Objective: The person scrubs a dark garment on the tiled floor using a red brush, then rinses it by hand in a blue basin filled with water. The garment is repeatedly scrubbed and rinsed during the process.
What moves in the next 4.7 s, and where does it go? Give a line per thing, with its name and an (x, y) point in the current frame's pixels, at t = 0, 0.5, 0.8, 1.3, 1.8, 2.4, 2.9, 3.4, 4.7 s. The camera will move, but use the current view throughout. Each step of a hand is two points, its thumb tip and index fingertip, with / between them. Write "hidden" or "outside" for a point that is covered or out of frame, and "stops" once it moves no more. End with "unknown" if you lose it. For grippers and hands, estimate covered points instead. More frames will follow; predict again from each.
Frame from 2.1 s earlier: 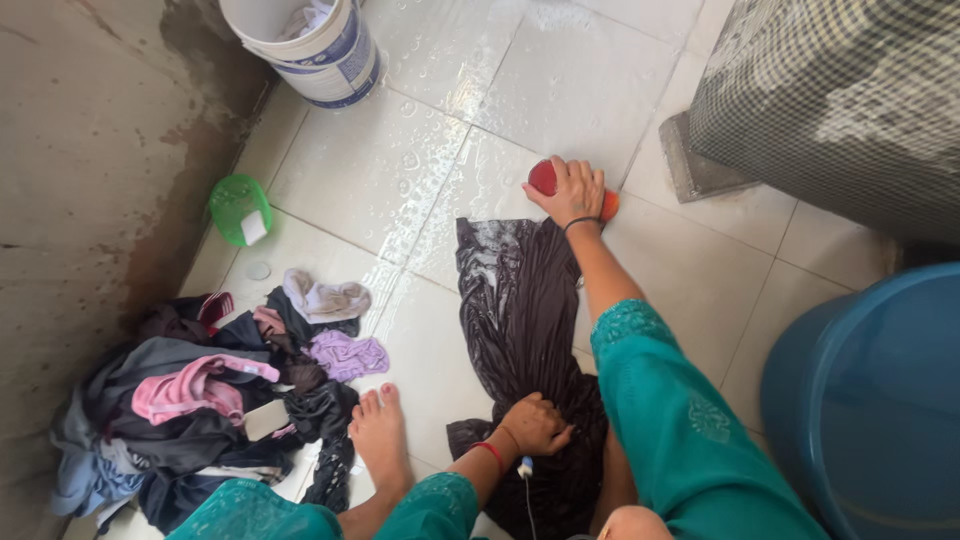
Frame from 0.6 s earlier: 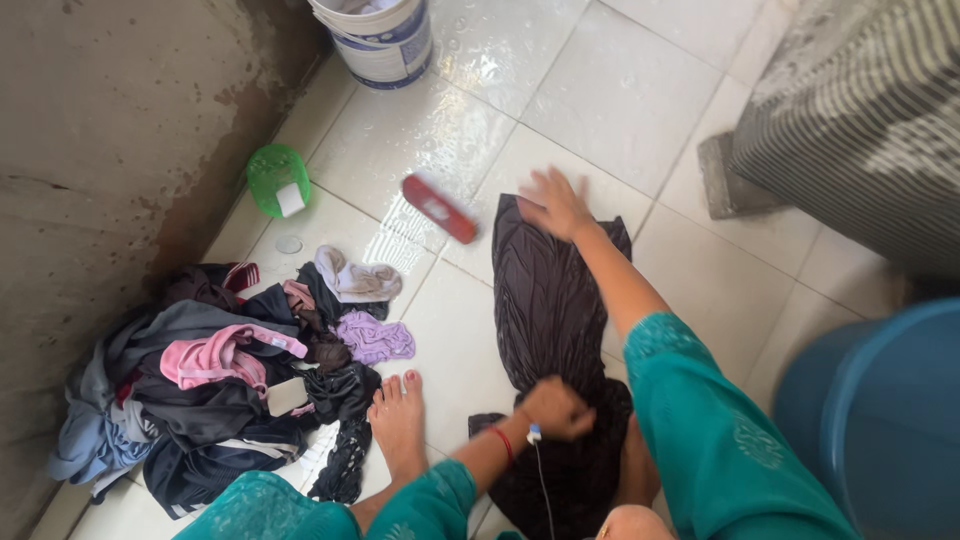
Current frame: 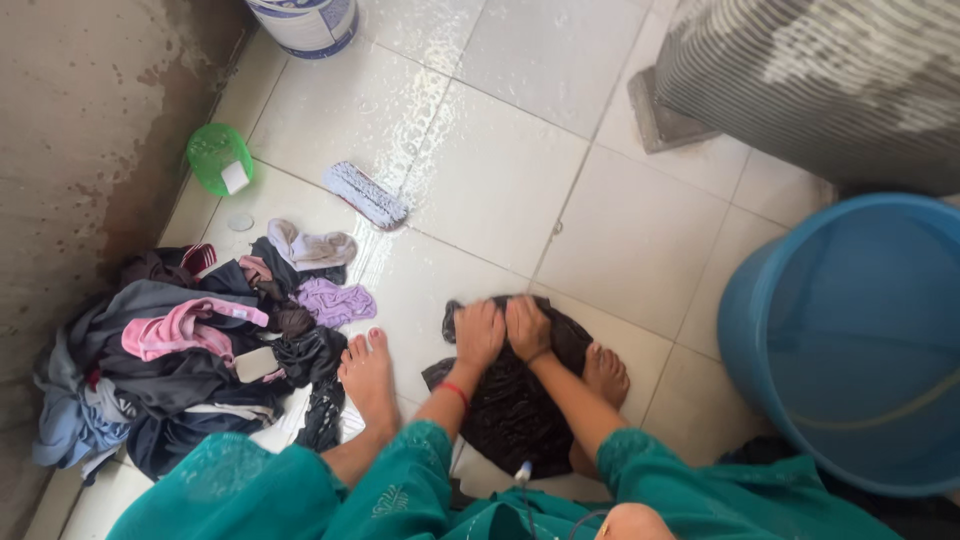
dark brown trousers: (514, 387) (511, 407) (504, 420) (515, 400) (534, 414) (542, 400) (631, 104) (560, 147) (558, 112)
left hand: (504, 311)/(498, 303) (523, 351)/(512, 333) (515, 369)/(514, 358) (523, 329)/(518, 328) (525, 351)/(503, 330) (526, 358)/(521, 320) unknown
right hand: (510, 305)/(507, 304) (520, 349)/(531, 322) (520, 370)/(528, 354) (531, 326)/(534, 328) (567, 351)/(590, 326) (554, 352)/(567, 320) (652, 154)/(713, 104) (564, 334)/(571, 330) (516, 332)/(530, 307)

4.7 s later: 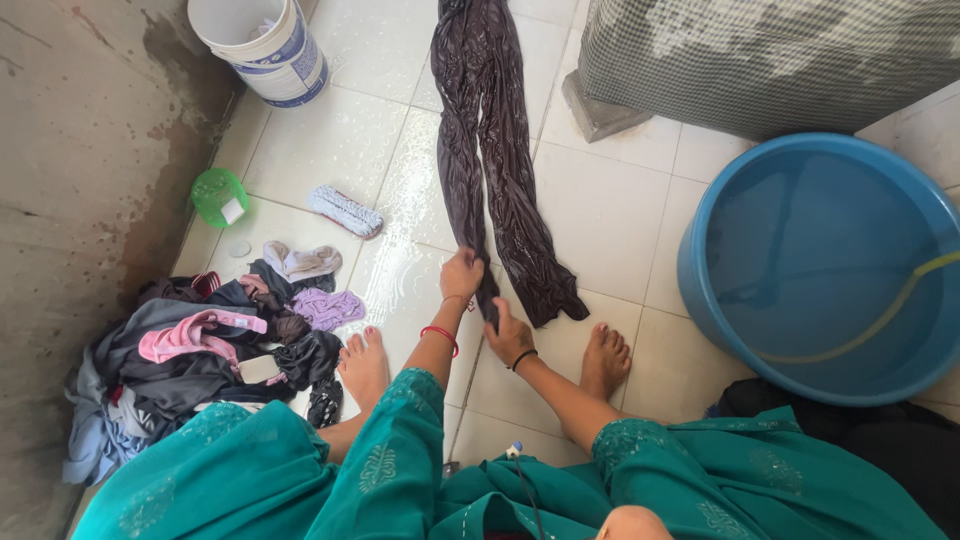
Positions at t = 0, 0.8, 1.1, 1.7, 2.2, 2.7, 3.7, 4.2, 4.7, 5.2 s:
dark brown trousers: (492, 120) (481, 157) (475, 165) (473, 164) (450, 185) (455, 153) (459, 176) (474, 193) (473, 182) (476, 174)
red scrub brush: (345, 212) (345, 212) (345, 212) (345, 212) (345, 212) (345, 212) (491, 238) (490, 305) (484, 250) (461, 281)
left hand: (481, 258)/(475, 252) (464, 318)/(448, 301) (415, 362)/(386, 330) (526, 333)/(531, 313) (470, 325)/(466, 311) (461, 303)/(450, 279) (468, 327)/(464, 306) (492, 363)/(493, 344) (498, 371)/(498, 349) (501, 373)/(501, 349)
right hand: (489, 321)/(498, 296) (522, 300)/(525, 302) (706, 208)/(712, 207) (601, 231)/(592, 228) (672, 226)/(646, 230) (373, 255)/(376, 239) (481, 259)/(488, 231) (479, 325)/(466, 286) (465, 260)/(463, 241) (440, 287)/(438, 270)

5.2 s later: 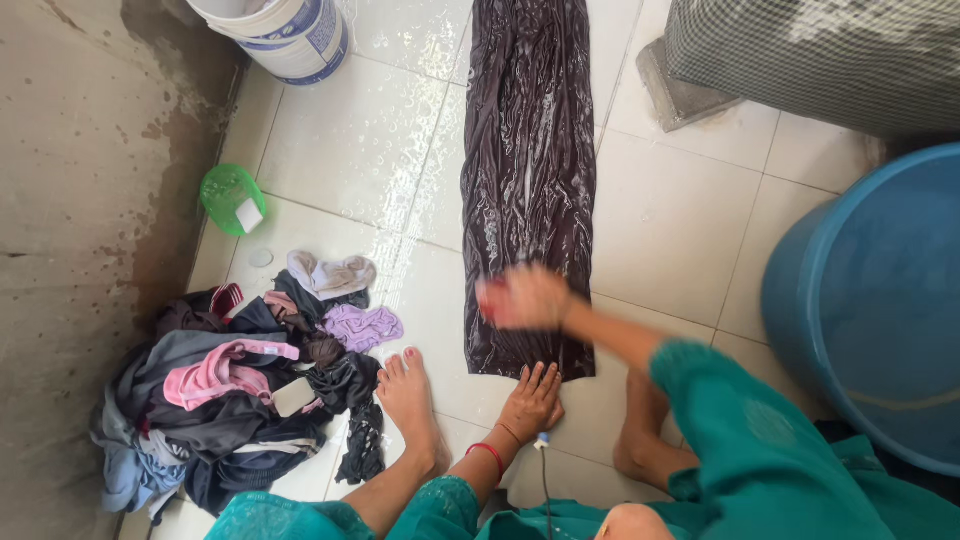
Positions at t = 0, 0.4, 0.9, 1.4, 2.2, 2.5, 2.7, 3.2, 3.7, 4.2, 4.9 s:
dark brown trousers: (530, 172) (535, 167) (535, 161) (550, 166) (543, 207) (556, 220) (543, 210) (535, 196) (540, 182) (537, 176) (535, 189)
red scrub brush: (514, 300) (528, 365) (528, 239) (564, 301) (575, 341) (574, 302) (562, 301) (566, 347) (545, 303) (517, 205) (543, 192)
left hand: (557, 400)/(558, 374) (565, 398)/(563, 374) (565, 387)/(567, 370) (552, 367)/(564, 356) (561, 419)/(570, 387) (549, 414)/(580, 379) (551, 410)/(581, 383) (588, 403)/(579, 387) (589, 406)/(570, 396) (588, 409)/(570, 397) (534, 376)/(558, 337)
right hand: (497, 319)/(494, 295) (486, 348)/(479, 322) (510, 250)/(516, 206) (549, 328)/(573, 278) (566, 359)/(576, 315) (566, 327)/(579, 281) (557, 335)/(559, 287) (539, 367)/(526, 334) (515, 285)/(507, 259) (486, 208)/(480, 181) (515, 204)/(524, 171)

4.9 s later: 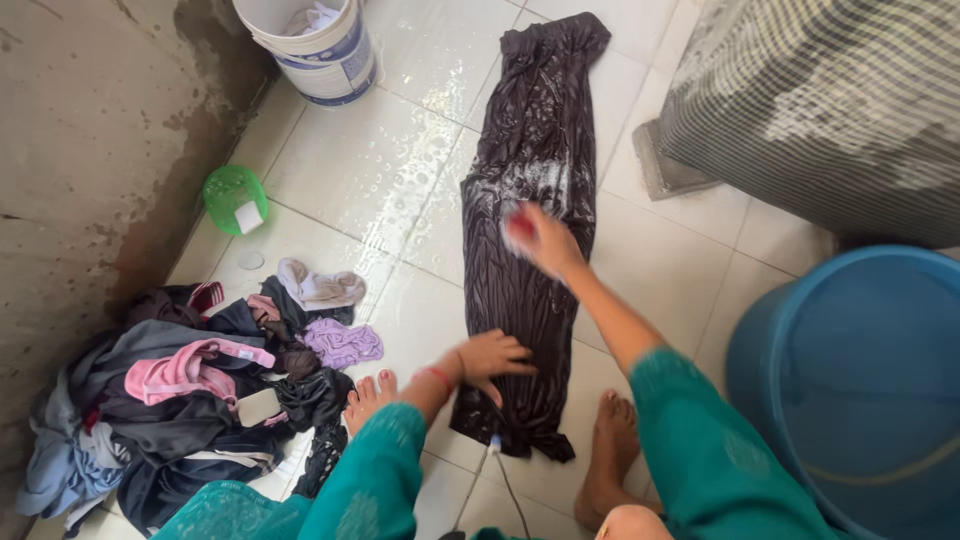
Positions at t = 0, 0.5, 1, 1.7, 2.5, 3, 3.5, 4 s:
dark brown trousers: (528, 233) (533, 232) (529, 257) (536, 249) (531, 246) (538, 271) (527, 267) (507, 254)
red scrub brush: (533, 237) (560, 356) (552, 216) (500, 202) (586, 308) (596, 332) (604, 322) (603, 319)
left hand: (505, 415)/(533, 378) (570, 418)/(556, 409) (566, 458)/(548, 440) (573, 427)/(564, 418) (504, 366)/(476, 315) (491, 375)/(462, 333) (498, 262)/(489, 238) (436, 163)/(412, 139)
right hand: (509, 244)/(520, 214) (524, 371)/(535, 331) (508, 220)/(531, 190) (479, 207)/(493, 186) (563, 306)/(588, 295) (572, 318)/(599, 312) (574, 300)/(602, 298) (571, 296)/(600, 291)

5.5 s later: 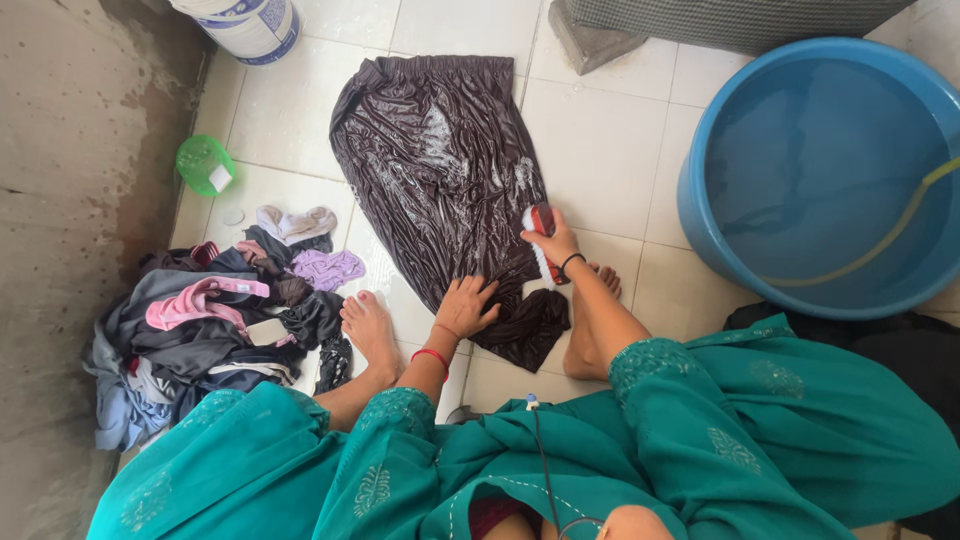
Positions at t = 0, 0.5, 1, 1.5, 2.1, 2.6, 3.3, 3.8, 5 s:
red scrub brush: (546, 245) (534, 237) (533, 238) (534, 238) (501, 284) (497, 161) (462, 160) (520, 226) (524, 235)
left hand: (498, 307)/(497, 278) (507, 330)/(517, 301) (504, 304)/(514, 282) (507, 312)/(520, 294) (501, 337)/(506, 316) (498, 337)/(510, 309) (504, 329)/(516, 299) (473, 251)/(472, 230) (441, 270)/(440, 263)
right hand: (522, 237)/(545, 206) (507, 251)/(517, 206) (509, 252)/(521, 214) (509, 253)/(523, 216) (473, 302)/(463, 265) (461, 178)/(464, 140) (437, 171)/(442, 138) (487, 228)/(504, 194) (504, 254)/(514, 205)

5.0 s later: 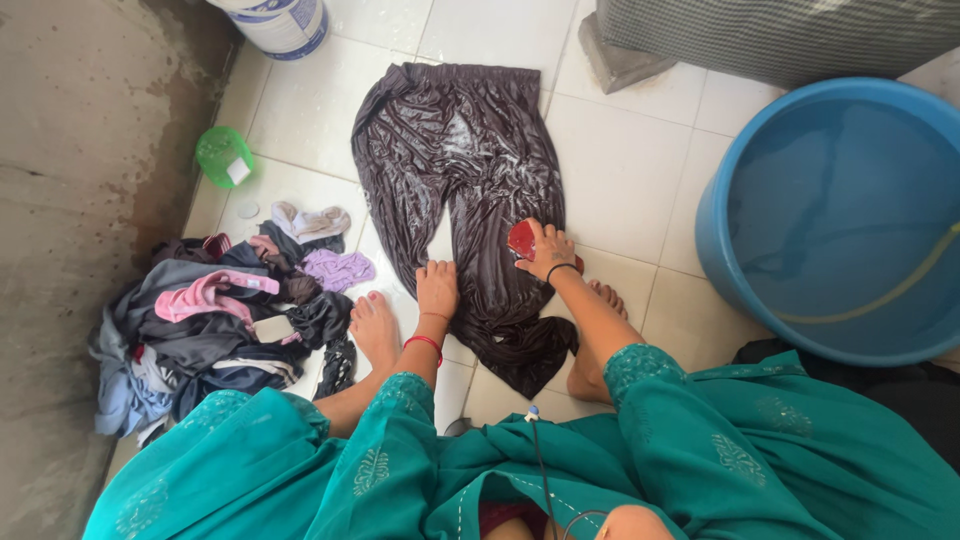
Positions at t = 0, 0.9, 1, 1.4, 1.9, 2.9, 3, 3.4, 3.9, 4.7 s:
dark brown trousers: (468, 202) (450, 195) (453, 198) (453, 202) (450, 196) (444, 195) (442, 200) (448, 202) (453, 194) (432, 166)
red scrub brush: (540, 249) (477, 232) (475, 237) (465, 117) (460, 148) (508, 249) (506, 260) (518, 100) (502, 95) (529, 101)
left hand: (453, 278)/(452, 272) (484, 291)/(474, 277) (490, 292)/(477, 279) (495, 292)/(478, 297) (494, 296)/(477, 303) (534, 302)/(528, 282) (532, 305)/(527, 294) (529, 299)/(514, 303) (530, 294)/(514, 295) (430, 119)/(388, 89)
right hand: (518, 266)/(532, 218) (457, 255)/(453, 207) (451, 260)/(446, 214) (430, 131)/(444, 96) (427, 160)/(442, 130) (478, 266)/(484, 227) (476, 278)/(477, 236) (478, 125)/(495, 92) (467, 107)/(483, 76) (499, 92)/(534, 81)

